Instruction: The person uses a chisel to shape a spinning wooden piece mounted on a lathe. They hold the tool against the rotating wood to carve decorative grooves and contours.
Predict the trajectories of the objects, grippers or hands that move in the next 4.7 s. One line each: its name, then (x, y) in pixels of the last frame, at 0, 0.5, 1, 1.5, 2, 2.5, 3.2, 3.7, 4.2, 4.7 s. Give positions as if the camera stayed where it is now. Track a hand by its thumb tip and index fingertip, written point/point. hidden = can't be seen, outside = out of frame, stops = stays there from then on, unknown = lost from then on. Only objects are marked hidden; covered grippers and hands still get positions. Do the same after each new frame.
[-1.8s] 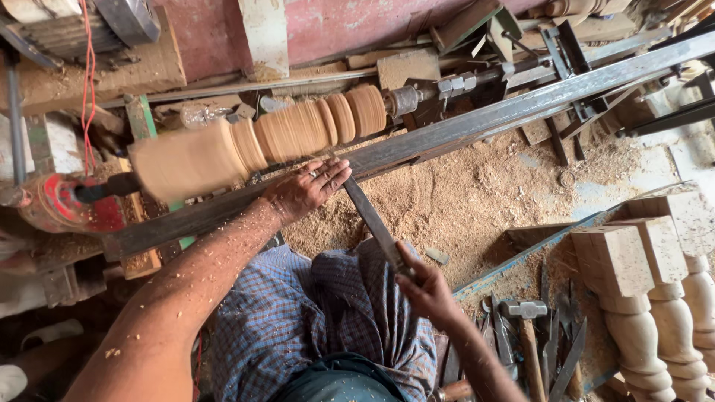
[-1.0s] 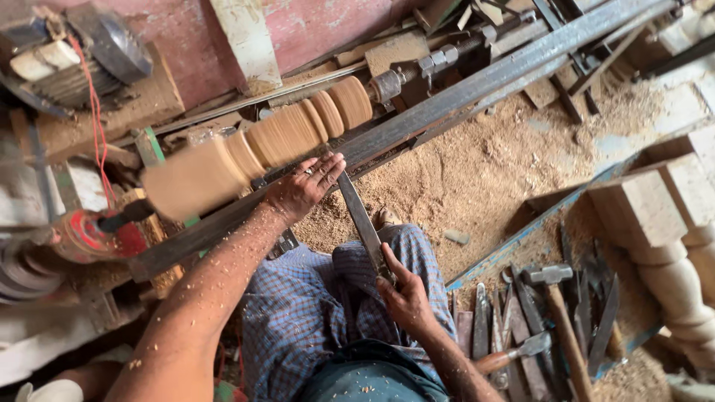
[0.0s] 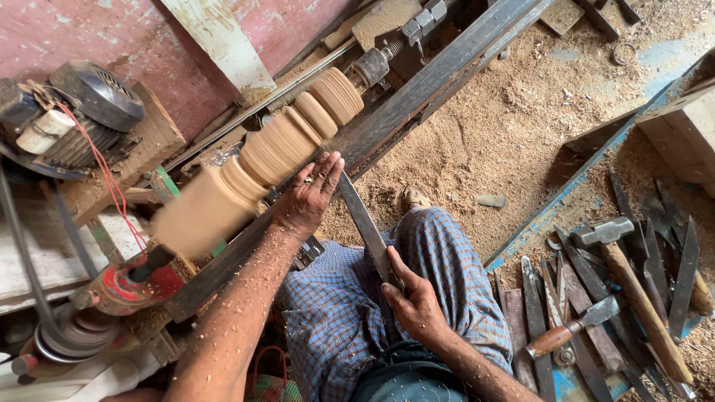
long flat steel chisel: (362, 220) (364, 215) (368, 212) (372, 210) (373, 205) (380, 203) (395, 198) (393, 196) (392, 193) (398, 190)
left hand: (323, 183)/(340, 159) (320, 181)/(342, 159) (325, 185)/(346, 162) (323, 184)/(349, 160) (316, 179)/(352, 157) (326, 182)/(358, 164) (337, 169)/(362, 149) (336, 174)/(362, 148) (333, 171)/(362, 148) (341, 168)/(366, 153)
right hand: (385, 289)/(388, 250) (386, 283)/(392, 246) (392, 281)/(394, 242) (398, 278)/(401, 239) (405, 275)/(409, 237) (419, 271)/(420, 232) (428, 257)/(426, 220) (426, 255)/(423, 218) (432, 257)/(428, 222) (440, 248)/(436, 212)

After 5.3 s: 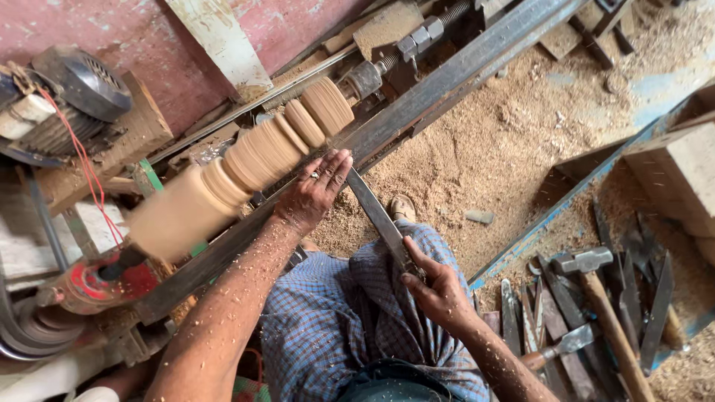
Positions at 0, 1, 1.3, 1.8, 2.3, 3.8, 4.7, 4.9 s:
long flat steel chisel: (377, 213) (365, 215) (368, 217) (376, 213) (383, 195) (407, 181) (405, 185) (395, 195)
left hand: (324, 177)/(348, 159) (327, 180)/(346, 163) (335, 183)/(347, 163) (330, 180)/(350, 157) (332, 176)/(361, 155) (341, 165)/(369, 142) (354, 163)/(375, 141) (344, 163)/(379, 144)
right hand: (404, 279)/(406, 243) (388, 287)/(394, 250) (394, 289)/(398, 251) (404, 280)/(406, 240) (419, 265)/(423, 229) (457, 230)/(451, 195) (449, 249)/(448, 213) (420, 258)/(423, 219)

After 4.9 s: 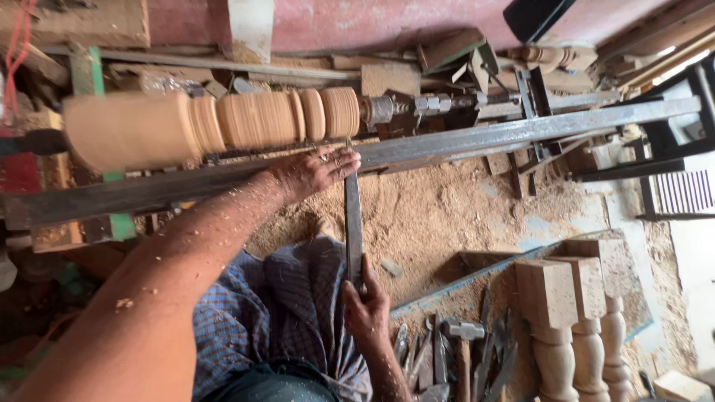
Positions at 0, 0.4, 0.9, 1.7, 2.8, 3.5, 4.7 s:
long flat steel chisel: (353, 218) (387, 207) (375, 214) (381, 211) (390, 213) (367, 219) (363, 225)
left hand: (320, 166)/(361, 168) (322, 164)/(365, 161) (331, 169)/(364, 161) (334, 162)/(369, 159) (340, 166)/(374, 160) (329, 166)/(361, 162) (318, 168)/(358, 169)
right hand: (350, 283)/(367, 250) (416, 264)/(412, 233) (391, 279)/(396, 249) (398, 277)/(405, 245) (411, 275)/(413, 245) (375, 286)/(383, 256) (356, 293)/(370, 263)

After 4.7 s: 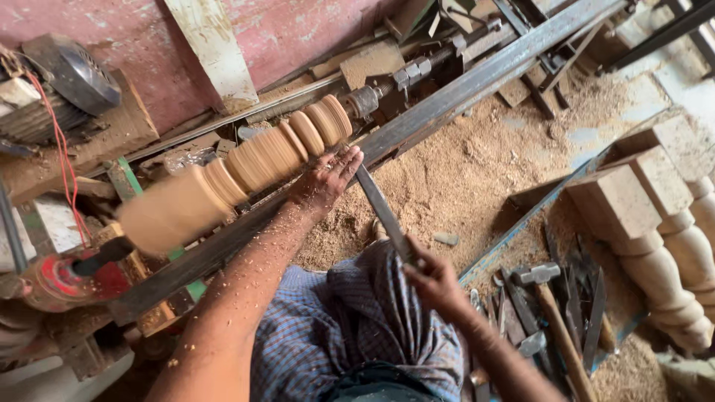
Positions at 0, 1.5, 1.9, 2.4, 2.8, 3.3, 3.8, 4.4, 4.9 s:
long flat steel chisel: (381, 208) (385, 201) (376, 207) (377, 223) (370, 223) (375, 215) (377, 207) (383, 205) (375, 210)
left hand: (320, 176)/(354, 160) (325, 171)/(355, 152) (328, 171)/(356, 149) (333, 171)/(358, 152) (340, 183)/(354, 163) (340, 184)/(361, 162) (321, 171)/(357, 157) (326, 169)/(359, 151) (327, 176)/(357, 155)
right hand: (401, 271)/(403, 238) (417, 254)/(412, 222) (402, 269)/(402, 237) (382, 273)/(392, 238) (390, 293)/(394, 256) (400, 284)/(400, 253) (412, 266)/(408, 240) (415, 261)/(412, 232) (399, 277)/(400, 245)

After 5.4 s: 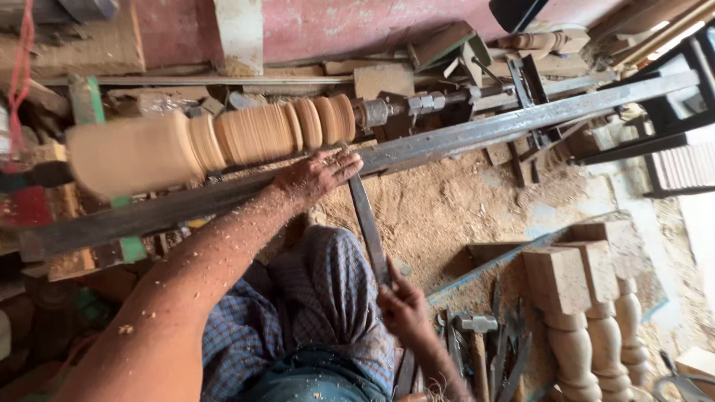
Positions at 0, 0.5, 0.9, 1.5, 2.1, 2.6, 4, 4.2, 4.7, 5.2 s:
long flat steel chisel: (366, 221) (357, 228) (356, 226) (364, 225) (361, 222) (377, 225) (360, 217) (355, 219) (363, 223) (351, 228)
left hand: (323, 173)/(357, 169) (327, 176)/(358, 166) (332, 176)/(361, 168) (320, 173)/(362, 165) (318, 171)/(363, 164) (308, 238)/(314, 209) (316, 202)/(351, 168) (316, 165)/(354, 157) (329, 172)/(355, 159) (322, 172)/(355, 159)
right hand: (381, 294)/(386, 264) (357, 299)/(368, 266) (355, 300)/(367, 266) (370, 296)/(379, 263) (363, 294)/(375, 263) (383, 295)/(395, 261) (374, 279)/(381, 249) (366, 286)/(375, 257) (382, 286)/(384, 257) (349, 295)/(361, 266)

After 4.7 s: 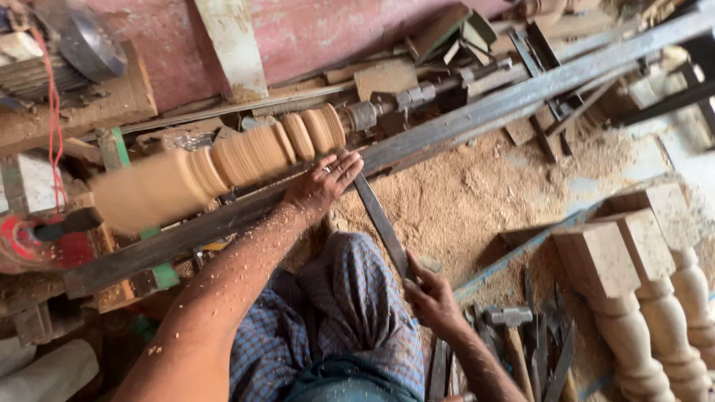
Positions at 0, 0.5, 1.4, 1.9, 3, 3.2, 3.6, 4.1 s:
long flat steel chisel: (380, 220) (368, 226) (394, 212) (367, 228) (386, 223) (392, 215) (377, 227) (380, 218)
right hand: (407, 281)/(407, 251) (375, 294)/(385, 263) (428, 272)/(423, 244) (374, 296)/(385, 266) (413, 284)/(410, 255) (428, 268)/(421, 241) (394, 291)/(398, 259) (406, 292)/(405, 260)

